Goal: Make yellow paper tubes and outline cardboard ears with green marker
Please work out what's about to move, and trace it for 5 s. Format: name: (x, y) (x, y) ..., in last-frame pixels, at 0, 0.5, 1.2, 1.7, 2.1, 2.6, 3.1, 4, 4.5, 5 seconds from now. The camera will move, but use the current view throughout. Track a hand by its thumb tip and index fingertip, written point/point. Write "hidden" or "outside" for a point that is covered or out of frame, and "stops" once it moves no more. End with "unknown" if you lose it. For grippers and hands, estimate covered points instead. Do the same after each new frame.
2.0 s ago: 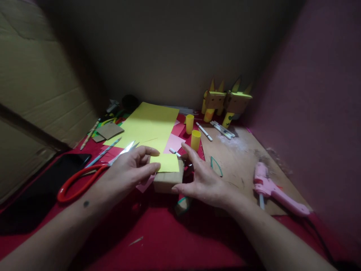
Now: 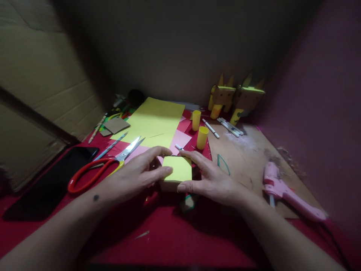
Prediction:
small yellow paper square: (178, 169) (178, 169) (177, 169) (169, 155) hidden hidden hidden hidden hidden hidden
small cardboard box: (177, 184) (176, 184) (176, 183) (175, 176) (176, 173) (174, 174) (175, 173) (174, 184) (174, 186) (175, 188)
long yellow paper rectangle: hidden hidden hidden hidden hidden hidden (150, 115) (175, 151) (176, 151) (176, 155)
left hand: (175, 167)/(173, 157) (174, 167)/(172, 157) (173, 165)/(173, 157) (162, 150)/(156, 153) unknown
right hand: (175, 188)/(177, 153) (182, 170)/(177, 157) (180, 170)/(178, 160) (171, 198)/(181, 148) (173, 191)/(180, 150) (175, 194)/(181, 148) (173, 195)/(179, 149) (172, 194)/(176, 153) (180, 166)/(176, 149) (179, 170)/(175, 151)

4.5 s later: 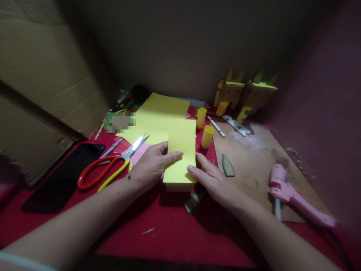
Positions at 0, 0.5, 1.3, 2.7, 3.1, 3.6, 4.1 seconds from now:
small cardboard box: (179, 187) (180, 188) (179, 187) hidden hidden hidden (194, 174)
long yellow paper rectangle: (181, 151) (181, 155) (180, 159) (174, 164) (170, 159) (167, 145) (182, 141)
left hand: (188, 155)/(187, 150) (188, 155)/(184, 150) (184, 165)/(183, 148) (179, 184)/(176, 159) (181, 189)/(179, 158) (188, 166)/(179, 141) (187, 163)/(180, 145)
right hand: (185, 167)/(181, 148) (184, 171)/(179, 151) (185, 171)/(181, 153) (184, 186)/(176, 166) (183, 182)/(182, 152) (193, 157)/(180, 143) (205, 145)/(191, 140)

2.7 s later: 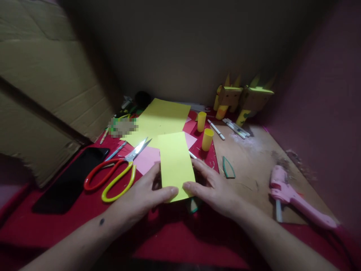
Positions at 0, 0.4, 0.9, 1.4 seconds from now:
long yellow paper rectangle: (175, 166) (172, 161) (169, 147) (182, 143)
left hand: (180, 185)/(178, 161) (182, 188)/(180, 159) (188, 167)/(180, 144) (188, 164)/(181, 147)
right hand: (185, 186)/(177, 167) (184, 182)/(183, 154) (193, 158)/(181, 146) (204, 147)/(191, 143)

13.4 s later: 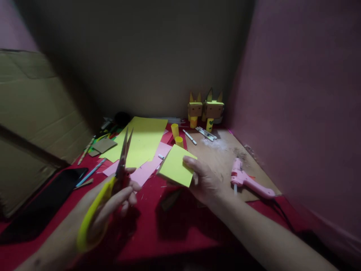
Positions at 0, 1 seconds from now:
long yellow paper rectangle: (178, 166) (169, 196)
right hand: (183, 159)/(178, 154) (167, 197)/(179, 161)

